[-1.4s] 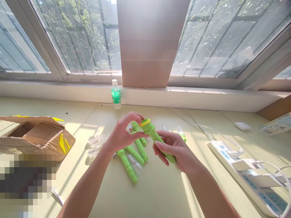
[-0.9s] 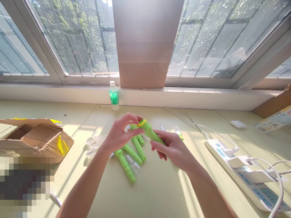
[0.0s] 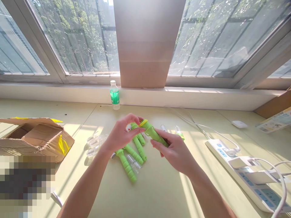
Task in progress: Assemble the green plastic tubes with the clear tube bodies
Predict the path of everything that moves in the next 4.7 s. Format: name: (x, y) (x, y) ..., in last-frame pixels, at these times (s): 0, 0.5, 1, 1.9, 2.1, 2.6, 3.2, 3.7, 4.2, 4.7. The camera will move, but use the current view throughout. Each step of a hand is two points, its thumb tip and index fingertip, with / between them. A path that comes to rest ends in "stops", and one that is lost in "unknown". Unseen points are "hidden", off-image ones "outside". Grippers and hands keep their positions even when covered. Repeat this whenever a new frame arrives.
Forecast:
green plastic tube: (156, 136) (157, 138) (157, 138) (159, 139) (158, 137) (157, 137) (160, 140) stops
left hand: (145, 129)/(139, 127) (149, 133)/(139, 126) (150, 133)/(140, 124) (149, 130)/(143, 125) (150, 131)/(143, 123) (149, 130)/(142, 124) (147, 131)/(146, 126) (148, 133)/(146, 129) (149, 133)/(146, 129) (152, 137)/(147, 128)
right hand: (152, 141)/(150, 143) (152, 140)/(145, 134) (152, 138)/(146, 136) (155, 133)/(149, 139) (150, 136)/(149, 136) (153, 132)/(156, 145) (155, 134)/(152, 135) (152, 137)/(157, 140) (152, 140)/(156, 138) (158, 133)/(155, 140)

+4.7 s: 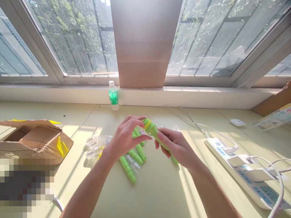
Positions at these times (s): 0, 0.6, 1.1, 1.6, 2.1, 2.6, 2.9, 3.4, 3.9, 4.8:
green plastic tube: (160, 139) (159, 136) (159, 134) (156, 136) (157, 133) (159, 132) stops
left hand: (151, 138)/(146, 128) (147, 131)/(148, 128) (149, 133)/(148, 126) (143, 132)/(145, 128) (146, 130)/(145, 127) (146, 131)/(144, 130) (152, 134)/(145, 128) (148, 129)/(147, 123) (150, 130)/(146, 126) (148, 129)/(149, 125)
right hand: (156, 133)/(154, 140) (152, 136)/(153, 139) (153, 138)/(155, 134) (149, 140)/(151, 134) (153, 135)/(154, 136) (155, 133)/(154, 134) (162, 129)/(157, 130) (159, 132)/(157, 129) (159, 135)/(156, 130) (154, 137)/(158, 130)

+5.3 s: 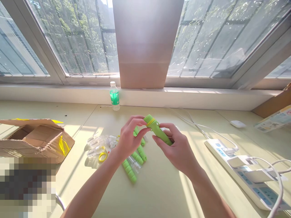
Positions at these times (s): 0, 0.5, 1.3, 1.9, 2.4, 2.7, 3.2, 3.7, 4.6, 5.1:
green plastic tube: (160, 132) (162, 135) (161, 139) (159, 139) (159, 139) (160, 138) (159, 137) (159, 136) (161, 139) (161, 139)
left hand: (148, 129)/(147, 125) (152, 136)/(148, 127) (146, 131)/(148, 129) (146, 131)/(145, 129) (146, 131)/(146, 127) (144, 130)/(147, 128) (145, 129)/(146, 127) (146, 132)/(147, 128) (143, 132)/(144, 119) (150, 138)/(149, 132)
right hand: (155, 136)/(157, 131) (156, 135)/(155, 132) (157, 132)/(153, 138) (153, 134)/(153, 133) (155, 132)/(152, 134) (155, 133)/(153, 133) (152, 137)/(155, 136) (151, 136)/(154, 133) (160, 127)/(155, 138) (159, 128)/(157, 141)

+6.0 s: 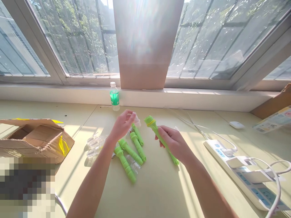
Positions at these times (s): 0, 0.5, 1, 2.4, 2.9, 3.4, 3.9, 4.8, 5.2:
green plastic tube: (162, 140) (156, 137) (153, 134) (153, 137) (150, 136) (148, 136) (148, 136) (150, 135) (152, 134)
yellow ring: (151, 123) (146, 125) (144, 127) (147, 127) (143, 130) (142, 131) (141, 132) (143, 131) (145, 129)
white nozzle tip: (136, 120) (134, 116) (134, 118) (140, 114) (133, 121) (133, 126) (133, 126) (135, 127) (136, 122)
clear tube body: hidden hidden hidden hidden (119, 116) (128, 123) (128, 124) (130, 125) (132, 120)
left hand: (137, 115)/(136, 117) (134, 112)/(129, 110) (137, 116)/(132, 115) (118, 139)/(115, 132) (123, 117)/(120, 113) (137, 122)/(136, 118) (134, 122)/(131, 120) (135, 122)/(131, 114) (136, 120)/(132, 110)
right hand: (158, 128)/(157, 139) (154, 131)/(149, 136) (152, 132)/(146, 132) (150, 131)/(148, 137) (146, 135)/(144, 137) (145, 137)/(143, 139) (146, 139)/(145, 138) (148, 137)/(145, 135) (149, 135)/(150, 141)

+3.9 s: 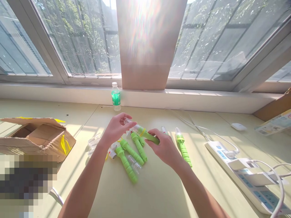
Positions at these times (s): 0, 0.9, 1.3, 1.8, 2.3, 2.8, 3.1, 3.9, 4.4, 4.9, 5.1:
green plastic tube: (151, 137) (153, 135) (154, 134) (141, 155) (141, 151) (142, 151) (141, 157) (153, 136) (156, 140) (149, 142) (149, 142)
yellow ring: (143, 132) (145, 131) (147, 130) (134, 141) (137, 144) (139, 144) (137, 147) (147, 126) hidden hidden hidden
white nozzle tip: (135, 127) (137, 127) (138, 122) (129, 133) hidden hidden hidden (142, 117) (153, 132) (145, 134) (145, 134)
clear tube body: (130, 124) (132, 125) (135, 120) (128, 131) (130, 138) (131, 137) (130, 138) (141, 116) (152, 130) (144, 133) (144, 133)
left hand: (137, 123)/(133, 120) (137, 122)/(133, 115) (138, 121)/(135, 110) (127, 111)/(125, 126) (136, 117)/(128, 132) (137, 117)/(131, 133) (135, 118)/(129, 132) (130, 113)/(128, 115) (131, 132)/(129, 131) (129, 134)/(128, 133) (129, 134)/(128, 134)
right hand: (148, 139)/(147, 138) (150, 137)/(147, 135) (151, 136)/(152, 142) (133, 146)/(133, 155) (133, 151)/(142, 156) (136, 149)/(143, 153) (131, 160)/(141, 161) (149, 138)/(151, 128) (160, 144)/(157, 133) (145, 142)/(146, 142) (139, 149)/(141, 148)

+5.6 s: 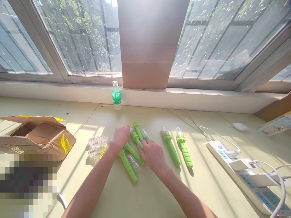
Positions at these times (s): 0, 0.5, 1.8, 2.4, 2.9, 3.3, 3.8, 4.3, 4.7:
green plastic tube: (139, 144) (140, 145) (142, 142) (142, 140) (143, 139) (144, 137) (147, 134) stops
yellow ring: hidden (121, 136) (127, 128) (129, 125) (130, 124) (130, 123) (135, 122) stops
left hand: (126, 134)/(128, 133) (120, 136)/(120, 134) (123, 125)/(126, 128) (129, 125)/(134, 128) (131, 122)/(132, 126) (131, 120)/(129, 124) (138, 128)/(133, 124) (137, 123)/(134, 123) (138, 128)/(133, 123)
right hand: (141, 147)/(142, 148) (143, 148)/(142, 149) (143, 147)/(139, 140) (142, 144)/(140, 139) (143, 143)/(141, 140) (146, 142)/(143, 139) (150, 139)/(148, 134) (151, 138)/(148, 133) (152, 138)/(147, 132)

